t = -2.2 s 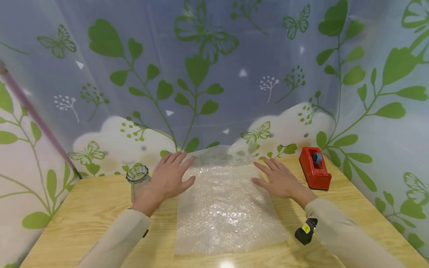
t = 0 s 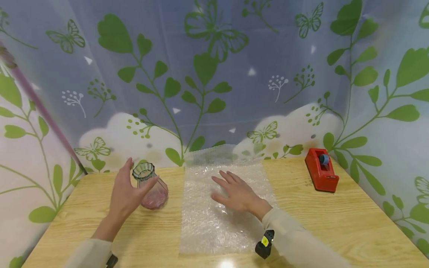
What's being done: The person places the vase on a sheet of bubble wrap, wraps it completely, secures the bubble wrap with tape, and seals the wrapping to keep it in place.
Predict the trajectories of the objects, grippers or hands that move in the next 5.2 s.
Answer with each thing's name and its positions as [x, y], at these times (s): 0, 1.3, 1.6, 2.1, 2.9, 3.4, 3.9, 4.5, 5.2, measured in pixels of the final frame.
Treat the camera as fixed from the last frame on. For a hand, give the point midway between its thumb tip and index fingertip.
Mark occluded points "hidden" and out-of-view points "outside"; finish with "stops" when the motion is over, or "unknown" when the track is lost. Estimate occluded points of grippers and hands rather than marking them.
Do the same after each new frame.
purple and blue glass vase: [150, 188] [150, 187] [150, 187] [147, 185] [139, 179] [144, 177] [164, 175] [192, 176] [216, 183]
left hand: [147, 166] [154, 190] [155, 191] [154, 188] [147, 183] [152, 180] [169, 179] [192, 180] [210, 186]

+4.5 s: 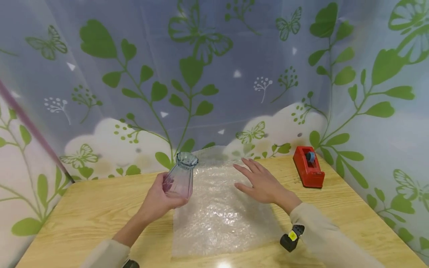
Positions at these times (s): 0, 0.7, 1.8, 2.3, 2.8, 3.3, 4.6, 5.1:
purple and blue glass vase: [180, 179] [204, 185] [220, 196] [222, 198] [223, 200] [225, 201] [229, 206] [231, 205]
left hand: [182, 183] [200, 188] [210, 192] [214, 194] [215, 197] [216, 197] [218, 202] [221, 202]
right hand: [234, 172] [249, 173] [239, 183] [227, 191] [226, 195] [230, 198] [235, 199] [234, 199]

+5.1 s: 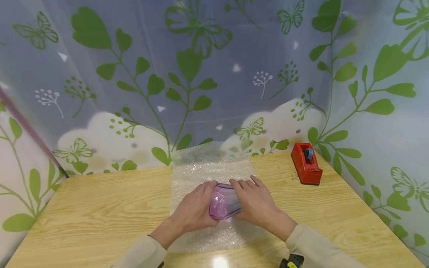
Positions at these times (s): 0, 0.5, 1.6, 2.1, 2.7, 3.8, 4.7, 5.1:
purple and blue glass vase: [229, 201] [229, 200] [229, 214] [231, 223] [233, 225] [232, 222] [231, 219] [230, 217]
left hand: [218, 198] [219, 196] [218, 210] [220, 219] [220, 220] [215, 218] [219, 217] [222, 215]
right hand: [232, 195] [222, 194] [225, 208] [225, 218] [227, 220] [224, 222] [222, 216] [223, 213]

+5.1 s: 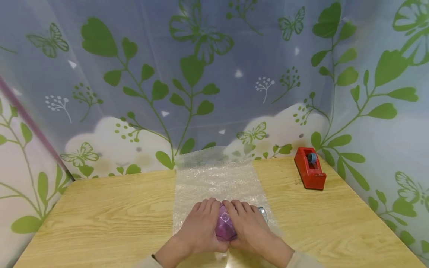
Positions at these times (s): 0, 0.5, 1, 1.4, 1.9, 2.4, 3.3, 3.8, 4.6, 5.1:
purple and blue glass vase: [233, 222] [232, 220] [231, 219] [230, 216] stops

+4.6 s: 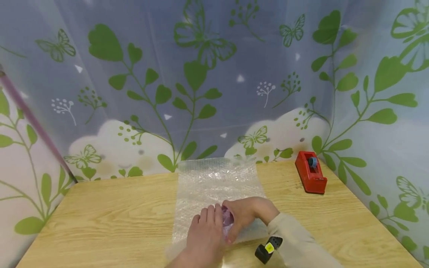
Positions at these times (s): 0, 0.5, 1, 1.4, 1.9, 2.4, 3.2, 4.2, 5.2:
left hand: [220, 222] [222, 218] [221, 219] [222, 219] [223, 219] [221, 220] [221, 217] [223, 222] [218, 213]
right hand: [224, 223] [224, 221] [222, 220] [222, 215] [227, 213] [224, 216] [228, 207] [221, 217] [220, 220]

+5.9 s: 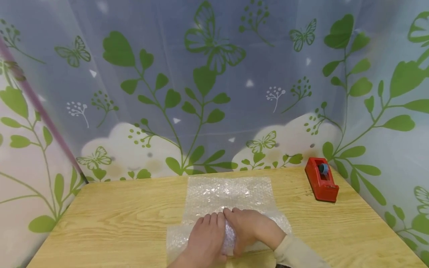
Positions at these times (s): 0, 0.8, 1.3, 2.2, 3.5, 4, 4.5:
left hand: [222, 229] [226, 231] [226, 233] stops

